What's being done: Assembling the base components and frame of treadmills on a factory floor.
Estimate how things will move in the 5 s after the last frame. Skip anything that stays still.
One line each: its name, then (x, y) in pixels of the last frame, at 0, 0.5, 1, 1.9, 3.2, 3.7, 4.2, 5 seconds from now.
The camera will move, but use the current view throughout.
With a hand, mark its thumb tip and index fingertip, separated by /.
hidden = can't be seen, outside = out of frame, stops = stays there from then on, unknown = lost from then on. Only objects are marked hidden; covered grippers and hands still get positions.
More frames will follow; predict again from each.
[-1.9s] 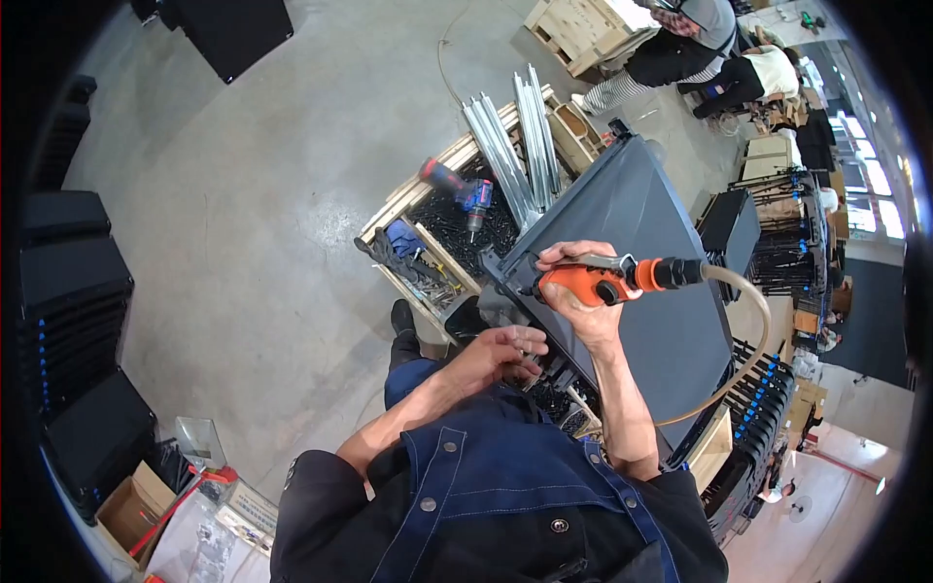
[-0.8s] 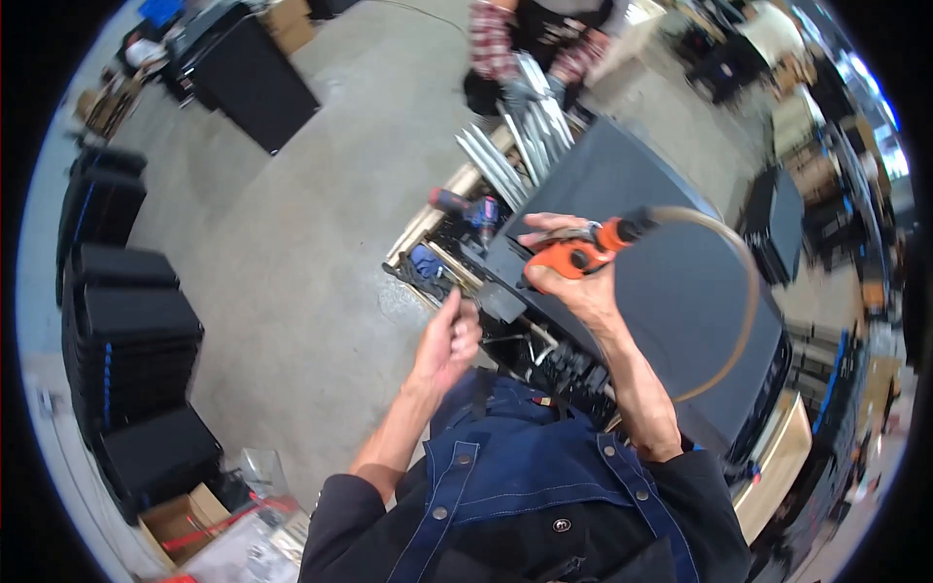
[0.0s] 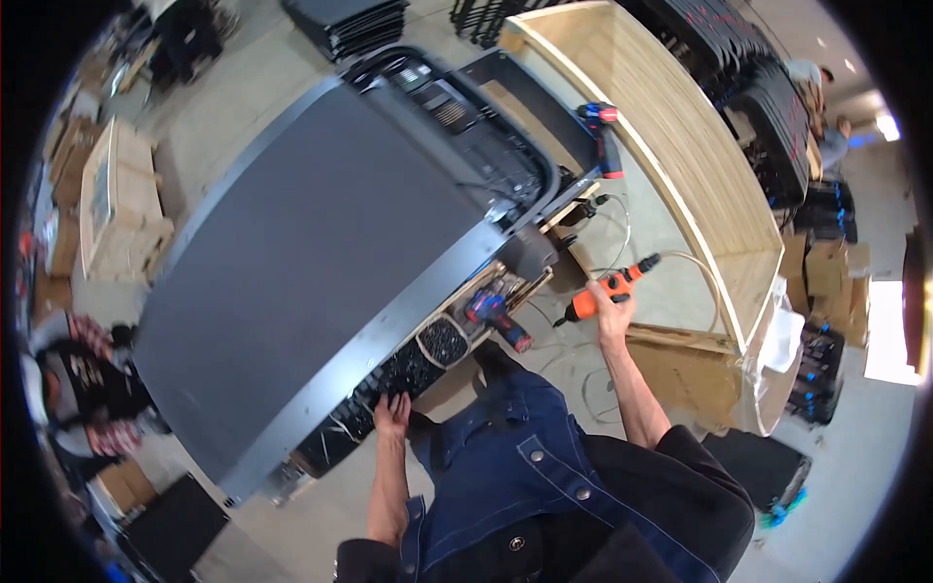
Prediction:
orange pneumatic screwdriver: (605, 293) (552, 246) (550, 237) (550, 237) (550, 237) (550, 237) hidden hidden
steel roller with black pulley: hidden hidden hidden (613, 205) (588, 147) (558, 195) (588, 186) (504, 226)
black drive belt loop: hidden hidden hidden hidden (499, 148) (485, 135) (599, 155) (506, 129)
left hand: (382, 392)/(388, 390) (442, 432)/(442, 429) (496, 348)/(493, 344) (661, 183)/(658, 177) (605, 146)/(577, 148) (572, 192)/(556, 197) (594, 188)/(554, 177) (515, 133)/(482, 143)
right hand: (594, 282)/(606, 280) (567, 243)/(567, 236) (562, 315)/(550, 302) (594, 202)/(599, 212) (509, 158)/(508, 158) (480, 129)/(481, 129) (588, 145)/(574, 158) (514, 161)/(479, 124)

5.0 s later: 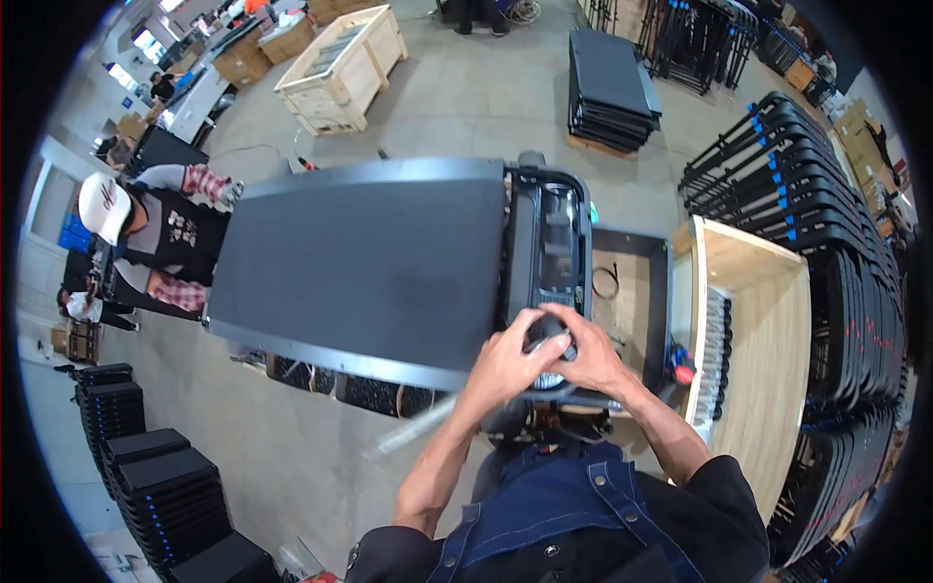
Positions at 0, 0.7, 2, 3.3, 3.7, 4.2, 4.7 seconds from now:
steel roller with black pulley: (481, 386) (464, 148) (507, 268) hidden hidden hidden hidden
black drive belt loop: (551, 328) (551, 127) (516, 165) (524, 162) stops
long black bolt: hidden hidden hidden hidden (607, 360) (539, 365) (529, 361)
left hand: (558, 336)/(540, 318) (466, 181)/(461, 169) (495, 402)/(488, 399) (494, 370)/(494, 382) (475, 375)/(474, 369) (493, 364)/(517, 362) (494, 360)/(514, 361)
right hand: (542, 354)/(548, 303) (536, 119)/(546, 139) (525, 158)/(548, 176) (596, 367)/(595, 363) (612, 359)/(612, 356) (552, 383)/(559, 377) (543, 386)/(543, 377)

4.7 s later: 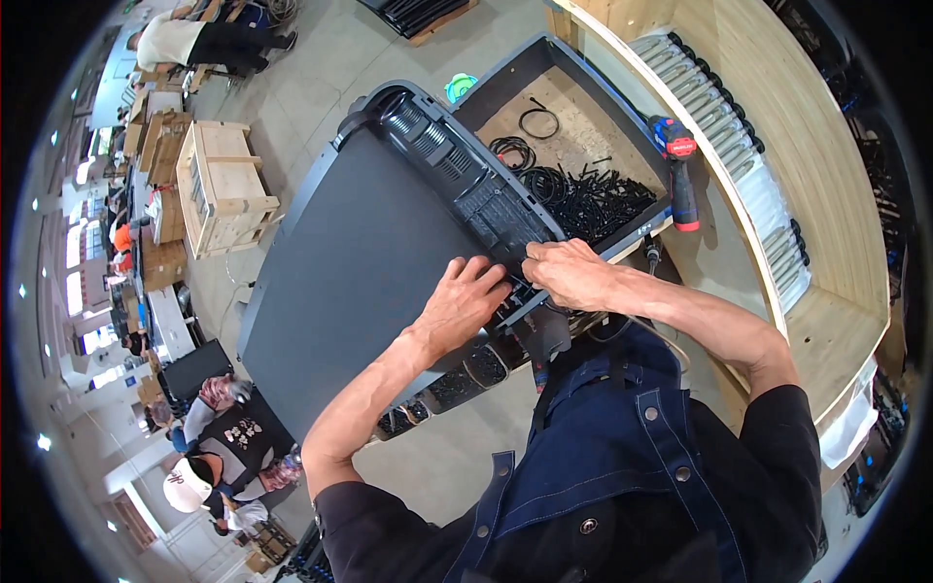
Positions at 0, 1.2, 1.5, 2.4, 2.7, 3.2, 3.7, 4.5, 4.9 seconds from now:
blue and red cordless drill with long bit: (676, 163) (676, 163) (680, 151) (667, 261) (663, 239) (653, 218) (641, 208) (682, 154) (668, 147)
long black bolt: (519, 274) (512, 293) (516, 293) (527, 294) (527, 293) (521, 295) hidden hidden hidden
left hand: (489, 303)/(506, 287) (499, 314)/(497, 303) (499, 314)/(499, 304) (501, 315)/(499, 308) (500, 315)/(501, 307) (493, 324)/(504, 302) (481, 251)/(471, 226) (418, 335)/(394, 323) (426, 328)/(398, 317)
right hand: (553, 284)/(545, 277) (538, 299)/(531, 289) (674, 177)/(696, 163) (661, 298)/(655, 279) (661, 282)/(649, 261) (656, 261)/(644, 244) (651, 251)/(633, 238) (664, 166)/(672, 156) (670, 178)/(685, 153)

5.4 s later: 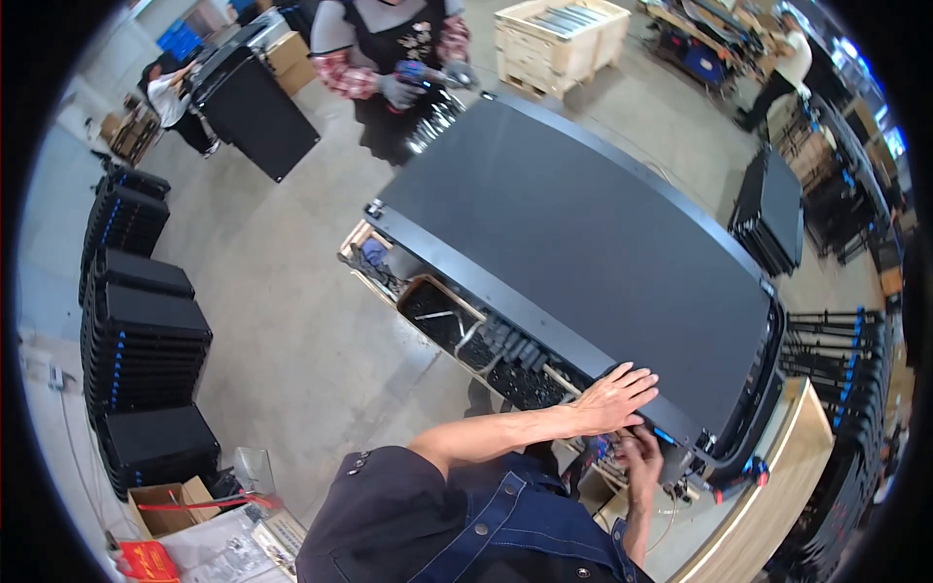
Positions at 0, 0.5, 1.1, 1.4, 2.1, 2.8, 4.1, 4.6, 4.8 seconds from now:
dark gray treadmill deck: (583, 270) (583, 270) (583, 270) (583, 270) (583, 270) (663, 238) (613, 306) (611, 283) (611, 283)
left hand: (637, 420)/(652, 387) (505, 308)/(540, 289) (513, 307)/(542, 292) (507, 307)/(537, 292) (508, 310)/(539, 294) (654, 60)/(677, 21) (533, 233)/(540, 214) (502, 247)/(502, 231) (513, 254)/(514, 237)
right hand: (632, 441)/(639, 429) (632, 383)/(623, 375) (632, 381)/(621, 376) (629, 382)/(618, 379) (622, 381)/(609, 377) (670, 358)/(641, 338) (628, 423)/(625, 411) (612, 465)/(611, 454) (620, 445)/(620, 434)

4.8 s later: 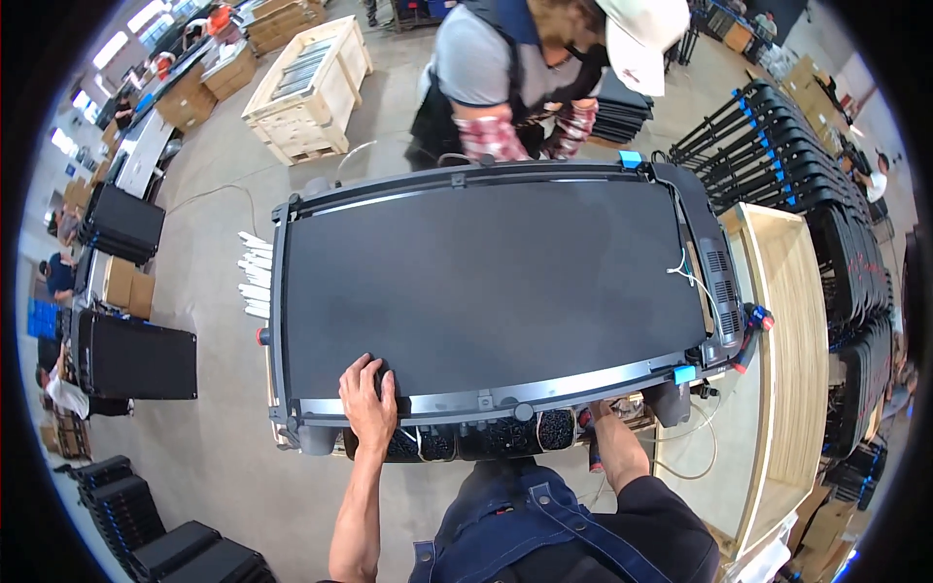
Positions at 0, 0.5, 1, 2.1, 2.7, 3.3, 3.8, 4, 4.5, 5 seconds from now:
blue and red cordless drill with short bit: (592, 434) (592, 434) (592, 434) (617, 435) (657, 449) (661, 429) (683, 421) (683, 423) (680, 421) (681, 415)
small black angle bracket: hidden (555, 433) (596, 307) (582, 279) stops
small black angle bracket: hidden (559, 426) (597, 301) (534, 280) (534, 280) hidden hidden hidden hidden hidden
small black screw: hidden hidden hidden hidden hidden (577, 428) (613, 417) (614, 422) (611, 428) (611, 414)
left hand: (387, 376)/(376, 362) (382, 373)/(372, 363) (383, 377)/(375, 367) (569, 415)/(565, 410) (546, 437)/(544, 430) (571, 430)/(569, 425) (604, 426)/(602, 414) (607, 431)/(606, 420) (606, 432)/(605, 421) (609, 417)/(606, 409)
right hand: (620, 397)/(613, 389) (552, 431)/(558, 426) (608, 383)/(610, 361) (626, 459)/(631, 428) (655, 470)/(648, 452) (658, 455)/(654, 439) (677, 454)/(668, 428) (677, 455)/(669, 425) (675, 453)/(664, 426) (676, 445)/(666, 418)

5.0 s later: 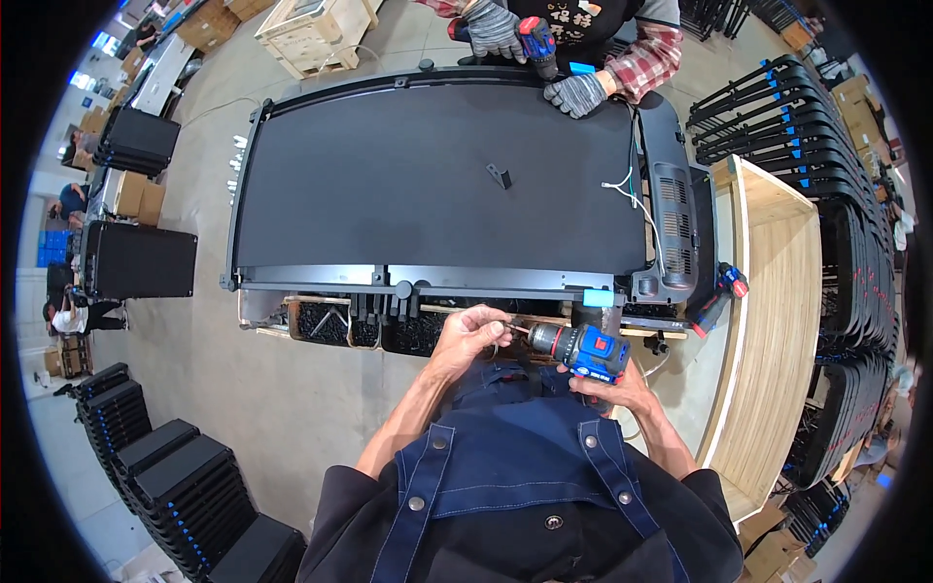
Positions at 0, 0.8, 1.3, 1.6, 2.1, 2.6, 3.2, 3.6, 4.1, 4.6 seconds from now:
blue and red cordless drill with short bit: (589, 351) (598, 325) (594, 334) (598, 321) (635, 324) (646, 339) (647, 338) (634, 298) (618, 286) (606, 280)
small black angle bracket: (500, 176) (500, 176) (500, 176) (500, 176) (508, 177) (526, 251) (564, 277) stops
small black screw: (509, 324) (516, 287) (519, 289) (529, 270) (573, 257) (595, 272) (589, 275) hidden hidden hidden
left hand: (502, 325)/(507, 318) (499, 281)/(511, 278) (505, 283)/(514, 284) (515, 257)/(526, 264) (487, 186)/(507, 176) (523, 237)/(517, 232) (551, 273)/(552, 267) (559, 269)/(558, 263) stops
right hand: (574, 384)/(572, 350) (570, 364)/(570, 327) (571, 363)/(572, 331) (574, 351)/(574, 323) (604, 349)/(609, 318) (616, 361)/(624, 328) (623, 361)/(626, 335) (637, 330)/(641, 315) (629, 318)/(628, 297) (635, 295)/(622, 275)

